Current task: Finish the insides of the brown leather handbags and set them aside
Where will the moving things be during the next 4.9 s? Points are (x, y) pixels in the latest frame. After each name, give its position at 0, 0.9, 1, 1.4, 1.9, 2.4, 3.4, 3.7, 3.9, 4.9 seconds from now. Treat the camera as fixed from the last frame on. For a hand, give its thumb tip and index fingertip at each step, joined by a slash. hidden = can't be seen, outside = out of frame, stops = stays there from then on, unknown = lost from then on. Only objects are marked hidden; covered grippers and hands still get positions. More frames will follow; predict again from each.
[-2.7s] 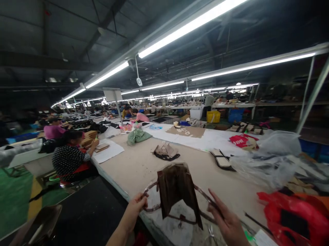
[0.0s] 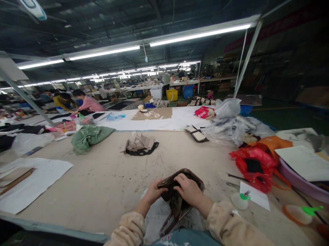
brown leather handbag: (180, 193) (180, 192) (180, 191) (179, 190) (179, 189) (178, 188) (179, 187) (179, 188) (179, 187) hidden
left hand: (167, 190)/(168, 180) (164, 185)/(166, 179) (164, 184)/(165, 179) (164, 183)/(165, 179) (165, 181)/(166, 178) (165, 179)/(165, 178) (168, 179)/(169, 178) (168, 177)/(168, 178) (168, 177)/(168, 178) (163, 177)/(163, 177)
right hand: (177, 187)/(174, 182) (174, 181)/(177, 183) (174, 179)/(177, 182) (173, 176)/(175, 179) (173, 175)/(175, 177) (173, 174)/(175, 176) (173, 173)/(175, 176) (174, 174)/(176, 175) (176, 173)/(177, 174) unknown

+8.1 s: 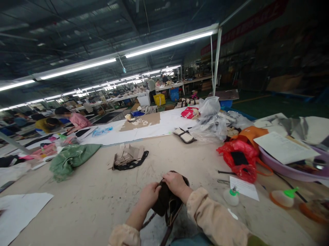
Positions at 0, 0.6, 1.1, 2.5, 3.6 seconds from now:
left hand: (160, 186)/(161, 187) (162, 181)/(162, 185) (163, 182)/(163, 185) (166, 179)/(166, 183) (170, 175)/(170, 177)
right hand: (164, 180)/(165, 181) (169, 178)/(168, 172) (169, 176)/(169, 176) (173, 172)/(174, 174) (173, 171)/(174, 173)

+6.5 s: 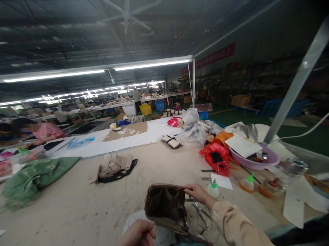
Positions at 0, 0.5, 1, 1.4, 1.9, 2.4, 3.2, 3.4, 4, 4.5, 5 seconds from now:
right hand: (184, 190)/(181, 191) (186, 193)/(181, 184) (179, 187)/(177, 187) (179, 186)/(179, 188) (179, 191)/(177, 186) (175, 185)/(176, 188) (173, 190)/(172, 185) (171, 184)/(171, 186) (172, 181)/(174, 186) stops

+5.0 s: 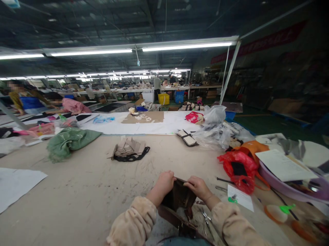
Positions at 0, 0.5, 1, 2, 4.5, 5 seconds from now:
brown leather handbag: (176, 203) (175, 202) (175, 205) (176, 204) (171, 193) (178, 204)
left hand: (174, 178)/(173, 180) (174, 178)/(173, 179) (173, 179)/(172, 181) (167, 180)/(167, 182) (163, 193)/(165, 178) (167, 188)/(164, 183)
right hand: (185, 184)/(187, 187) (179, 181)/(182, 185) (177, 182)/(180, 183) (177, 182)/(180, 184) (177, 184)/(179, 189) (176, 183)/(177, 186)

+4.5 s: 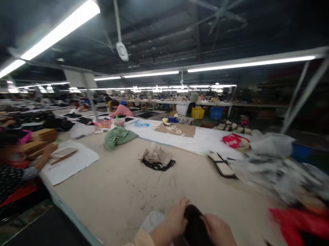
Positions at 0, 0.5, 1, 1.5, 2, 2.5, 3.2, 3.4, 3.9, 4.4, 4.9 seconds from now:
brown leather handbag: (195, 228) outside outside (204, 245) (201, 243) (203, 242) stops
left hand: (186, 223)/(191, 206) (192, 219)/(190, 211) (191, 217)/(193, 220) (195, 217)/(193, 211) (192, 210)/(193, 213) (195, 208)/(192, 211) (196, 203)/(192, 207) (196, 203)/(192, 207) (195, 203)/(192, 207) (195, 202)/(191, 205) (195, 212)/(192, 209)
right hand: (205, 220)/(205, 229) (204, 218)/(204, 223) (205, 216)/(205, 221) (204, 217)/(205, 222) (204, 215)/(205, 221) (205, 213)/(205, 217) (206, 211)/(206, 217) (206, 211)/(206, 216) (206, 210)/(206, 215) (205, 211)/(206, 217) (200, 206)/(201, 211)

